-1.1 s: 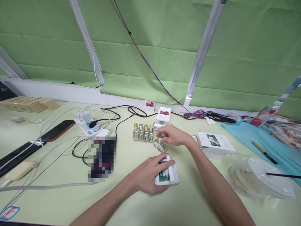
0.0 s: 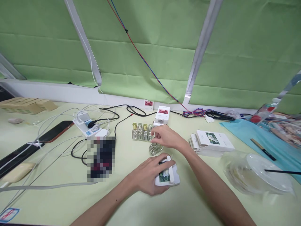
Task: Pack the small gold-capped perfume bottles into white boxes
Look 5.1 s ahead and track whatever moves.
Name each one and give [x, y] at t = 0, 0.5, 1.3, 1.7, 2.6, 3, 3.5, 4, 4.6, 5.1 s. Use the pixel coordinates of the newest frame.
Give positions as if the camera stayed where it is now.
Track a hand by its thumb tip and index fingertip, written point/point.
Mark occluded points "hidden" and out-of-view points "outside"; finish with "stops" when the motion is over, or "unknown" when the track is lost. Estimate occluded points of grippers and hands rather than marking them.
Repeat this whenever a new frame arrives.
white box with green picture: [167, 174] [167, 174] [167, 173] [167, 173] [167, 173] [167, 174] [167, 172] [166, 176] [166, 175] [148, 154]
small glass perfume bottle: [156, 147] [156, 147] [155, 136] stops
small glass perfume bottle: [150, 133] [150, 133] [150, 133] [150, 133] [147, 145] [147, 146] [152, 147] [152, 146] [164, 144] [169, 145]
left hand: [167, 188]/[176, 165] [167, 188]/[176, 164] [168, 188]/[176, 165] [167, 188]/[175, 165] [166, 188]/[175, 163] [166, 188]/[176, 164] [166, 188]/[174, 162] [166, 193]/[175, 166] [164, 193]/[173, 165] [155, 156]/[152, 142]
right hand: [152, 141]/[152, 139] [156, 140]/[153, 138] [155, 129]/[153, 126] [156, 130]/[147, 125] [144, 140]/[146, 138] [145, 141]/[148, 140] [150, 146]/[151, 142] [155, 146]/[151, 142] [167, 148]/[163, 140] [169, 149]/[167, 135]

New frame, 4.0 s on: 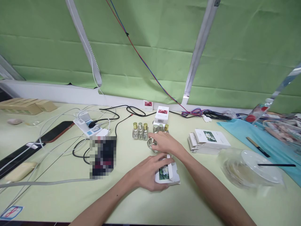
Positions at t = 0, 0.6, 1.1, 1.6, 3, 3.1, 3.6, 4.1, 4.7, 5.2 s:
white box with green picture: [166, 172] [166, 172] [149, 152] [158, 150] [160, 153] stops
small glass perfume bottle: [152, 144] [164, 142] [169, 143] [174, 145] [173, 145] [172, 145] [171, 148] stops
left hand: [166, 189]/[175, 163] [164, 188]/[173, 162] [156, 153]/[152, 140] [160, 161]/[159, 144] [163, 161]/[165, 145] [163, 161]/[165, 145] [164, 161]/[165, 145] [163, 161]/[164, 144] stops
right hand: [155, 144]/[151, 141] [167, 146]/[163, 138] [169, 147]/[167, 134] [172, 146]/[172, 136] [176, 140]/[181, 137] [175, 141]/[180, 137] [173, 142]/[178, 139] [171, 143]/[176, 140] [171, 142]/[174, 140] [170, 143]/[174, 142]

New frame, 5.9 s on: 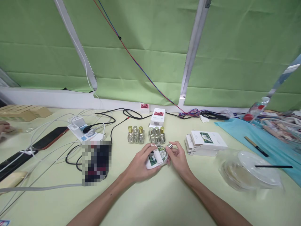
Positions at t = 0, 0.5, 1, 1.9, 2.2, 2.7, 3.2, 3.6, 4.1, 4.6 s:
right hand: [166, 147]/[169, 146] [165, 148]/[168, 147] [163, 151]/[167, 151] [162, 151]/[162, 152] [162, 152]/[161, 152] [162, 153]/[159, 153] [161, 153]/[158, 153] [161, 153]/[157, 155] [161, 153]/[157, 160] [162, 152]/[159, 151]

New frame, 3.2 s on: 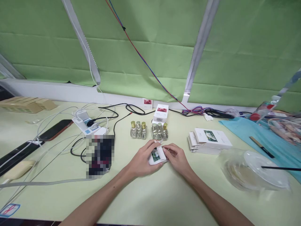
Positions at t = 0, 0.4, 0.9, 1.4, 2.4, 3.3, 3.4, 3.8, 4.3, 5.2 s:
left hand: [161, 162]/[163, 145] [162, 163]/[163, 145] [162, 163]/[162, 146] [162, 162]/[163, 146] [161, 160]/[155, 145] [163, 162]/[151, 145] [161, 160]/[149, 144] [154, 154]/[151, 143] [153, 152]/[152, 143] [154, 152]/[155, 145]
right hand: [164, 149]/[160, 149] [164, 149]/[159, 150] [163, 149]/[159, 156] [164, 148]/[161, 147] [172, 142]/[170, 142] [172, 146]/[170, 143] [170, 147]/[168, 145] [168, 148]/[165, 147] [168, 148]/[165, 147] [170, 149]/[167, 144]

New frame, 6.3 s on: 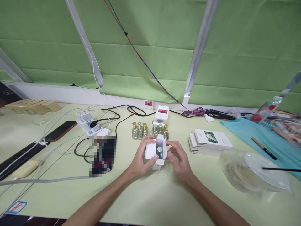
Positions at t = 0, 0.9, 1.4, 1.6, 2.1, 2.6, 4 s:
left hand: [157, 156]/[156, 144] [157, 160]/[156, 144] [159, 162]/[156, 145] [159, 160]/[155, 145] [158, 155]/[155, 146] [157, 154]/[156, 144] [157, 153]/[152, 138]
right hand: [169, 153]/[164, 144] [164, 156]/[158, 146] [164, 156]/[158, 146] [164, 156]/[157, 146] [164, 156]/[157, 146] [162, 158]/[157, 147] [161, 159]/[159, 144]

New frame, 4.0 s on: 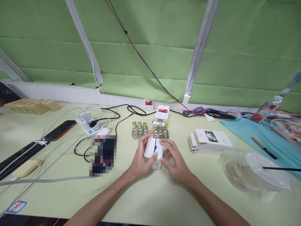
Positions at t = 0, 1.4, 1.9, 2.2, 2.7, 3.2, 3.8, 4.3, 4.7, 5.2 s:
left hand: [158, 153]/[153, 137] [158, 155]/[161, 140] [158, 157]/[162, 142] [159, 158]/[163, 142] [158, 158]/[162, 143] [154, 156]/[164, 144] [153, 154]/[163, 148] [157, 164]/[164, 147] [159, 164]/[164, 146] [158, 160]/[164, 146]
right hand: [161, 159]/[159, 144] [160, 160]/[159, 143] [160, 160]/[159, 143] [159, 160]/[160, 142] [159, 160]/[161, 141] [168, 149]/[165, 146] [169, 148]/[168, 148] stops

